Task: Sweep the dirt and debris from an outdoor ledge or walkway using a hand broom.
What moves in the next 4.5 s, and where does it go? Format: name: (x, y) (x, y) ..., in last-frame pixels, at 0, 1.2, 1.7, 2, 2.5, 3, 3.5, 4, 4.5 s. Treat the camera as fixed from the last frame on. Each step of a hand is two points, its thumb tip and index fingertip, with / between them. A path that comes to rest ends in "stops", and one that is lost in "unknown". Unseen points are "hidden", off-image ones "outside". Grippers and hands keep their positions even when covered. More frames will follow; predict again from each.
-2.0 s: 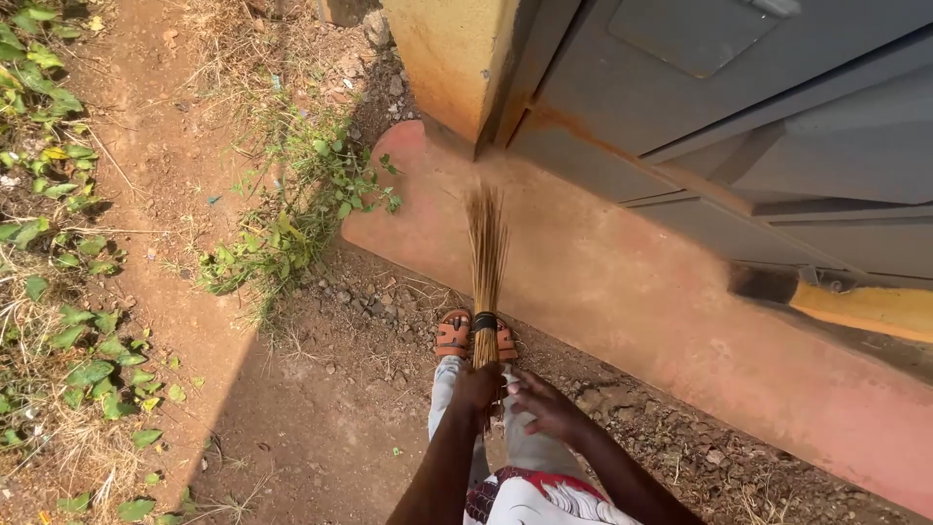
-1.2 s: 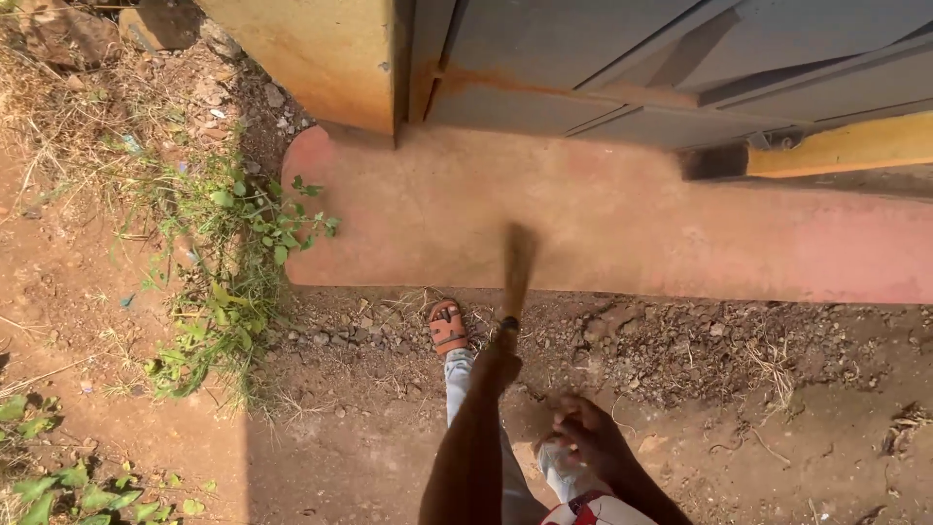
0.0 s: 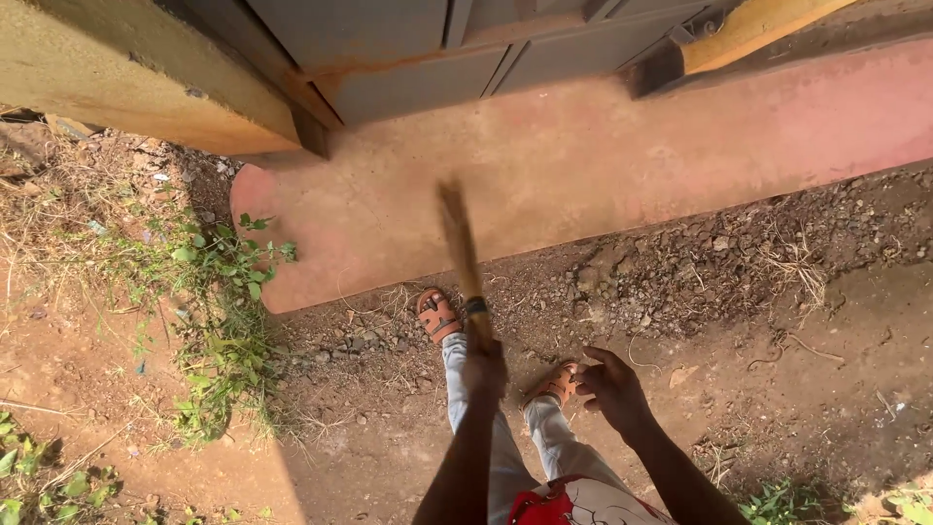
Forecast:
straw hand broom: (466, 271) (397, 293) (689, 328) (455, 238) (631, 254) (499, 251) (669, 236) (493, 240) (741, 342)
left hand: (493, 339)/(466, 320) (391, 355)/(390, 339) (419, 324)/(415, 313) (442, 297)/(439, 284) (485, 336)/(479, 326) (500, 305)/(494, 300) (473, 318)/(464, 309) (511, 294)/(507, 286) (499, 299)/(492, 293)
right hand: (586, 371)/(588, 352) (454, 347)/(454, 299) (648, 361)/(662, 357) (477, 314)/(482, 277) (632, 314)/(652, 306) (527, 308)/(522, 284) (673, 277)/(660, 284) (517, 301)/(519, 275) (693, 333)/(677, 343)

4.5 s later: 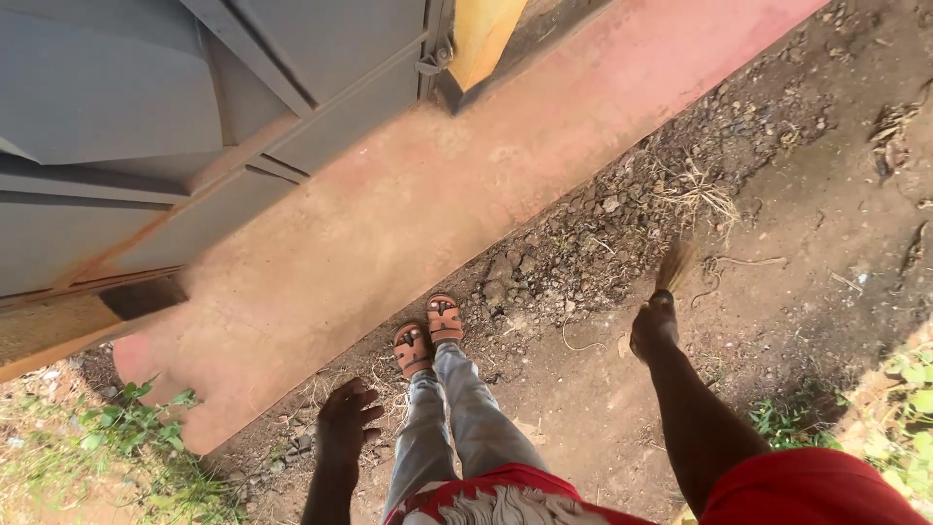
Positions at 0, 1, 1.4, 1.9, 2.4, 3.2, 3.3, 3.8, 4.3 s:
straw hand broom: (668, 284) (392, 294) (459, 256) (297, 342) (493, 204) (559, 207) (687, 214) (357, 294) (685, 178)
left hand: (361, 392)/(363, 382) (422, 353)/(416, 347) (464, 331)/(467, 342) (341, 348)/(318, 357) (505, 271)/(492, 238) (585, 269)/(566, 246) (667, 264)/(647, 234) (448, 289)/(417, 286) (665, 244)/(640, 235)
right hand: (611, 300)/(608, 312) (582, 349)/(580, 336) (582, 335)/(582, 326) (583, 290)/(580, 281) (636, 280)/(630, 274) (654, 282)/(649, 274) (675, 284)/(675, 271) (624, 283)/(625, 270) (691, 247)/(673, 267)

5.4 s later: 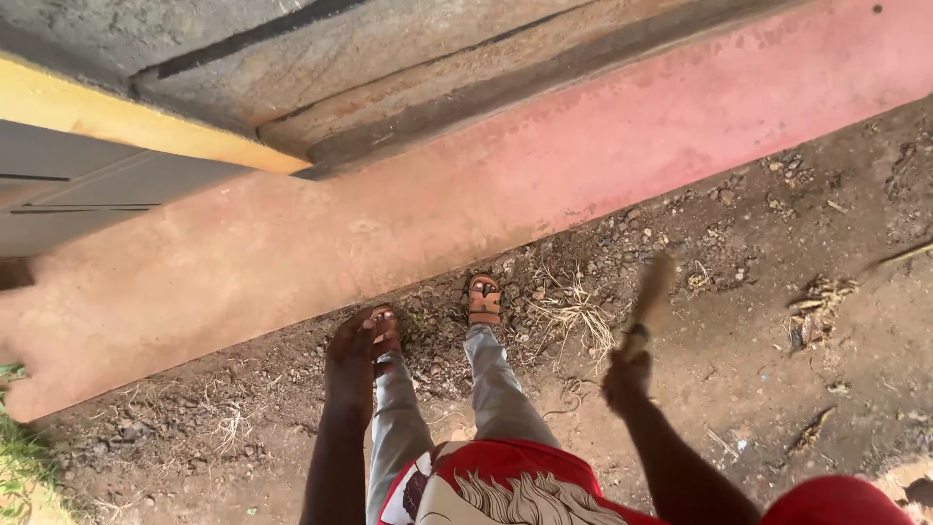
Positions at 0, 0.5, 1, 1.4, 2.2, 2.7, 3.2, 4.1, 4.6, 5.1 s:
straw hand broom: (644, 316) (358, 246) (568, 246) (356, 270) (399, 262) (725, 332) (366, 273) (368, 250) (251, 291) (563, 240)
left hand: (369, 323)/(374, 310) (287, 370)/(291, 354) (316, 328)/(327, 317) (293, 333)/(303, 318) (336, 309)/(343, 297) (351, 311)/(358, 301) (342, 314)/(349, 301) (396, 305)/(398, 310) (289, 309)/(285, 315) (543, 307)/(526, 278)
right hand: (612, 353)/(629, 348) (381, 277)/(374, 261) (534, 293)/(560, 283) (390, 307)/(385, 283) (447, 315)/(445, 295) (658, 326)/(680, 326) (403, 305)/(410, 274) (368, 335)/(367, 326) (500, 317)/(490, 313) (635, 343)/(635, 335)

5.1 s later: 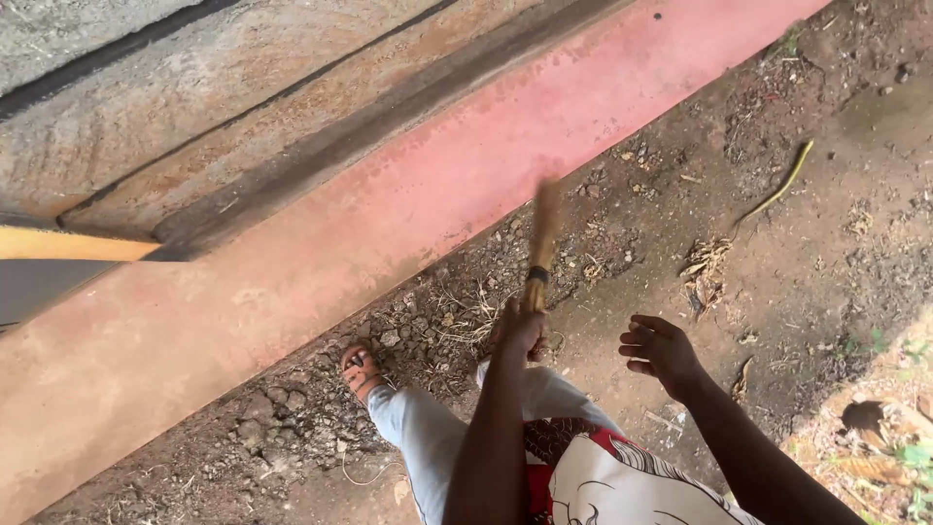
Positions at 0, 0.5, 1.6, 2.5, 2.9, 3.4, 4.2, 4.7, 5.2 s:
straw hand broom: (541, 252) (278, 353) (375, 288) (353, 280) (612, 189) (318, 323) (599, 208) (348, 292) (619, 207)
left hand: (541, 318)/(514, 298) (361, 336)/(353, 343) (425, 301)/(397, 304) (398, 284)/(389, 301) (591, 237)/(561, 219) (372, 314)/(357, 331) (578, 276)/(565, 243) (424, 312)/(394, 302) (610, 248)/(588, 245)
right hand: (636, 327)/(630, 321) (587, 285)/(575, 285) (654, 296)/(647, 287) (643, 286)/(632, 278) (653, 292)/(644, 288) (610, 244)/(606, 249) (632, 234)/(621, 250) (606, 270)/(598, 273) (638, 288)/(629, 290)

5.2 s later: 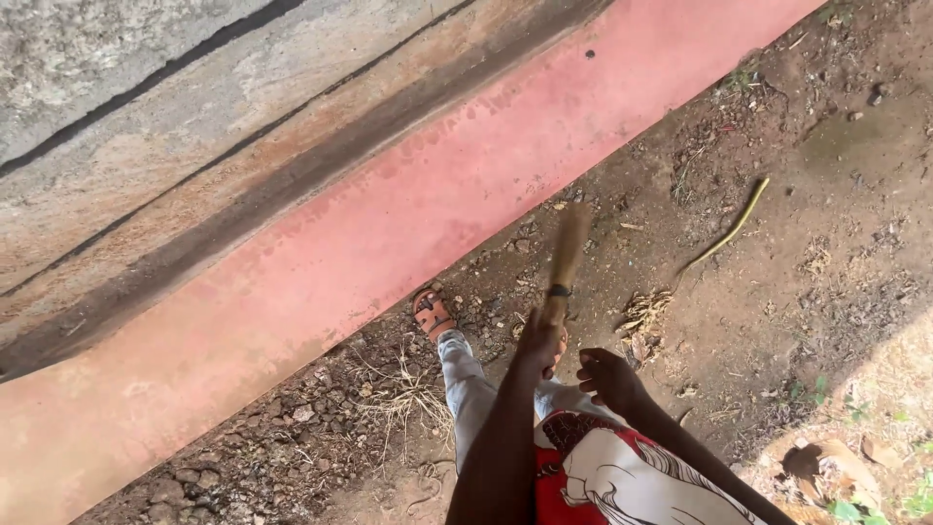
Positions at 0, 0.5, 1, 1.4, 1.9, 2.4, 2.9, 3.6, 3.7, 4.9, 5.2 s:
straw hand broom: (563, 271) (287, 351) (592, 261) (376, 302) (557, 245) (417, 266) (546, 199) (393, 257) (424, 250) (556, 145) (651, 210)
left hand: (552, 318)/(534, 309) (344, 351)/(339, 351) (567, 323)/(550, 308) (293, 360)/(291, 348) (327, 387)/(334, 371) (418, 294)/(411, 285) (380, 310)/(372, 303) (410, 284)/(400, 277) (404, 286)/(395, 278) (386, 305)/(387, 301) (430, 275)/(432, 275)
right hand: (584, 359)/(578, 356) (564, 356)/(562, 349) (579, 316)/(552, 331) (424, 349)/(418, 331) (578, 265)/(597, 289) (467, 294)/(460, 270) (563, 227)/(567, 236) (442, 285)/(426, 257) (462, 277)/(440, 255) (581, 183)/(583, 192) (612, 262)/(615, 248)

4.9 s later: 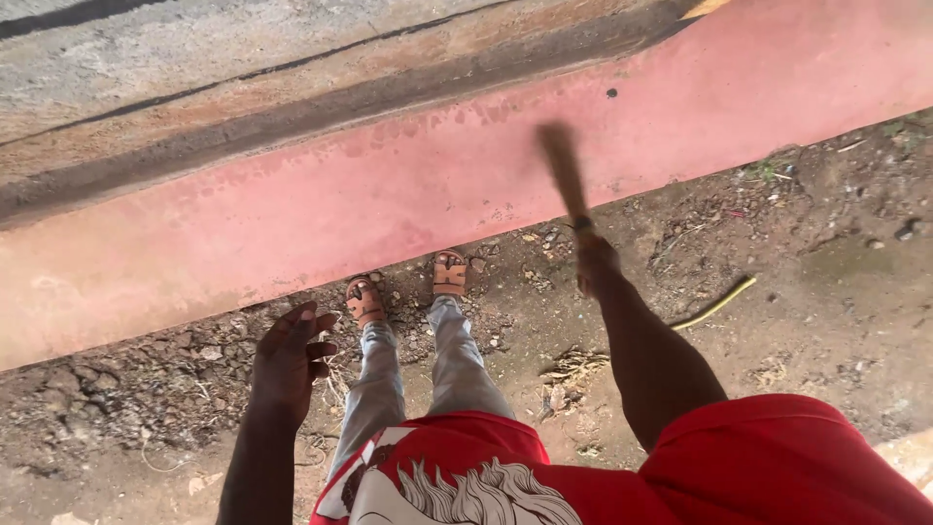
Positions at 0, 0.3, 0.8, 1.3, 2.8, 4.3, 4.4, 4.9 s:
straw hand broom: (573, 197) (647, 299) (453, 276) (589, 295) (389, 254) (587, 248) (663, 291) (489, 226)
left hand: (308, 315)/(318, 308) (370, 298)/(378, 295) (335, 316)/(340, 306) (440, 335)/(443, 330) (421, 291)/(406, 294) (555, 301)/(553, 283) (611, 329)/(597, 290) (442, 228)/(430, 220)
right hand: (584, 245)/(583, 255) (588, 336)/(597, 322) (482, 324)/(482, 312) (576, 338)/(585, 331) (657, 309)/(652, 295) (630, 348)/(624, 341) (644, 338)/(624, 345) (507, 276)/(506, 278)

